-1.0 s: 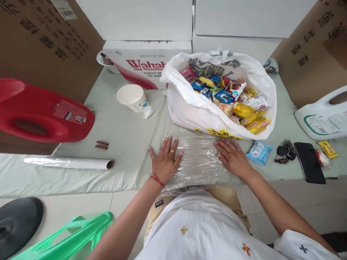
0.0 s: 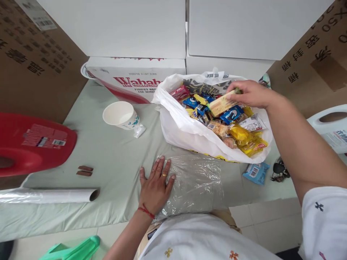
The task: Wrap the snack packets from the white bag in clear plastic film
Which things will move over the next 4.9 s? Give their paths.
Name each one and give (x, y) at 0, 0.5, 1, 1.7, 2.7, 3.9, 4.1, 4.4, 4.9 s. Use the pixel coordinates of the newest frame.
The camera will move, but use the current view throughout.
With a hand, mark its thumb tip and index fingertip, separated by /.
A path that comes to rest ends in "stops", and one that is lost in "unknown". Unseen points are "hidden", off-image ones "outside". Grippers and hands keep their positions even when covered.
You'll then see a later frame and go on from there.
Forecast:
yellow snack packets with green ends: (224, 104) (206, 115) (262, 148) (185, 204) (190, 191) (182, 187) stops
right hand: (222, 98)/(222, 98) (208, 121)/(206, 110) (256, 157)/(246, 144) (184, 215)/(187, 212) (186, 195)/(178, 179) (184, 178)/(179, 171) (213, 120)/(207, 119) (207, 124)/(205, 117) (209, 123)/(209, 117)

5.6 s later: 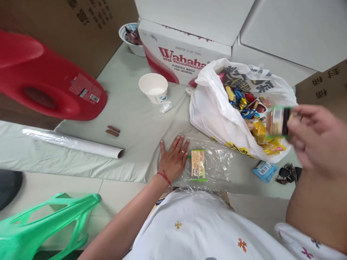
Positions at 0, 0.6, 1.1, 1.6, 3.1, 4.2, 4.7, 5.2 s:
clear plastic film sheet: (205, 163) (205, 163) (202, 164) (209, 166) (211, 165) (202, 162) (197, 162) (197, 165)
green-edged snack packet with dark stripe: (281, 121) (198, 163) (198, 163) (198, 163) (199, 160) (200, 161) hidden hidden
left hand: (186, 152)/(190, 140) (185, 151)/(188, 138) (180, 138)/(181, 139) unknown
right hand: (213, 136)/(213, 134) (190, 184)/(193, 172) (183, 199)/(180, 199) (203, 195)/(204, 198) (235, 167)/(235, 167) (197, 179)/(191, 172) (199, 182)/(192, 178) (225, 181)/(225, 172)

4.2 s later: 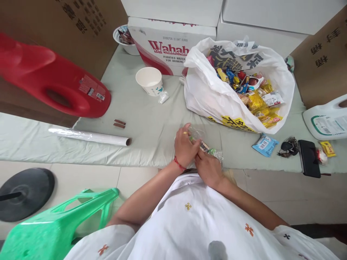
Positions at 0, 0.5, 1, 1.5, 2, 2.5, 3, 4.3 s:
clear plastic film sheet: (203, 146) (199, 146) (201, 150) (203, 151) (198, 147) (190, 150) (190, 143) (193, 147)
yellow snack packets with green ends: (200, 145) (197, 146) (202, 149) (203, 150) (199, 148) (193, 153) (195, 148) (194, 146)
green-edged snack packet with dark stripe: (201, 146) hidden hidden hidden (198, 147) (193, 151) (195, 147) (194, 145)
left hand: (196, 138)/(189, 127) (194, 152)/(201, 145) (204, 154)/(208, 143) (204, 154)/(208, 143) (205, 155)/(207, 148) (182, 151)/(189, 146) (203, 163)/(203, 147) (199, 162)/(201, 156)
right hand: (198, 158)/(192, 153) (200, 161)/(194, 159) (225, 157)/(224, 149) (238, 171)/(236, 166) (215, 162)/(209, 164) (195, 146)/(194, 146) (194, 134)/(194, 127) (207, 156)/(199, 150)

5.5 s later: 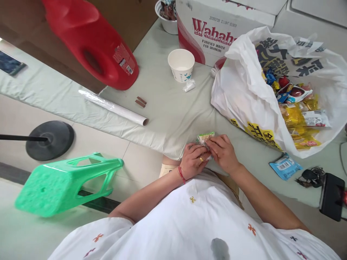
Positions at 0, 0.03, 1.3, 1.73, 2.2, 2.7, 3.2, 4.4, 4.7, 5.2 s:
clear plastic film sheet: (206, 142) (206, 142) (222, 164) outside hidden hidden hidden hidden hidden hidden
yellow snack packets with green ends: (206, 142) (206, 142) (222, 164) outside hidden hidden hidden hidden hidden hidden
green-edged snack packet with dark stripe: (206, 141) (206, 141) (222, 164) outside hidden hidden hidden hidden hidden hidden
small piece of clear plastic film: (189, 86) (189, 86) (189, 86) (189, 86) (189, 86) (191, 84) (215, 148) (221, 157) (223, 153) (225, 150)
left hand: (208, 159)/(213, 155) (207, 159)/(212, 154) (217, 156)/(215, 150) (211, 155)/(207, 156) (193, 134)/(191, 137) (198, 89)/(192, 86) (221, 148)/(212, 144) (220, 152)/(214, 155) (226, 146)/(218, 148) (224, 142)/(218, 148)
right hand: (210, 146)/(204, 142) (209, 148)/(204, 143) (230, 172)/(226, 161) outside (327, 150)/(321, 153) (284, 186)/(279, 183) (239, 164)/(234, 155) (241, 151)/(235, 156) (236, 154)/(229, 150) (239, 150)/(235, 155)

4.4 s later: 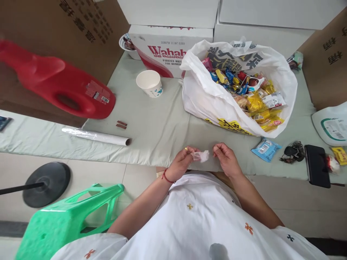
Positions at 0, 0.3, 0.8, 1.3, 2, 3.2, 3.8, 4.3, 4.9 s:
small piece of clear plastic film: (201, 156) (203, 151) (204, 148) (198, 147) (194, 149) (192, 147) (194, 147) (197, 144) (204, 150)
left hand: (196, 152)/(194, 156) (200, 145)/(196, 149) (197, 141)/(196, 148) (193, 140)/(191, 145) (188, 136)/(187, 142) (177, 128)/(176, 136) (176, 130)/(174, 138) (184, 134)/(181, 139) (200, 147)/(198, 151)
right hand: (215, 146)/(214, 151) (209, 150)/(206, 147) (212, 145)/(214, 150) (209, 147)/(207, 150) (200, 153)/(198, 152) (201, 160)/(199, 143) (220, 151)/(224, 155) (198, 140)/(200, 146) (209, 137)/(211, 142)

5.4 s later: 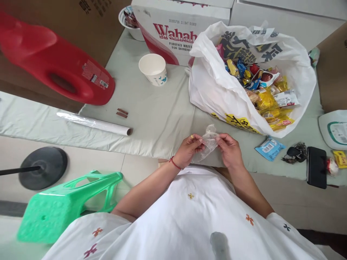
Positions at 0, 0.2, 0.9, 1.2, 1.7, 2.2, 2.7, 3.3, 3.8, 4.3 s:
small piece of clear plastic film: (209, 142) (210, 141) (212, 137) (205, 137) (209, 134) (205, 134) (197, 141) (202, 148) (200, 152) (207, 144)
left hand: (204, 140)/(201, 143) (203, 138)/(199, 141) (197, 132)/(196, 137) (194, 131)/(195, 133) (191, 124)/(192, 132) (184, 126)/(185, 132) (176, 122)/(177, 130) (175, 132)/(176, 138) (179, 136)/(180, 140) (186, 134)/(184, 136)
right hand: (216, 137)/(216, 139) (219, 135)/(220, 136) (224, 135)/(226, 137) (208, 145)/(208, 147) (218, 142)/(220, 144) (220, 139)/(214, 138) (218, 148)/(221, 151) (226, 147)/(226, 150) (210, 140)/(210, 138) (225, 129)/(227, 128)

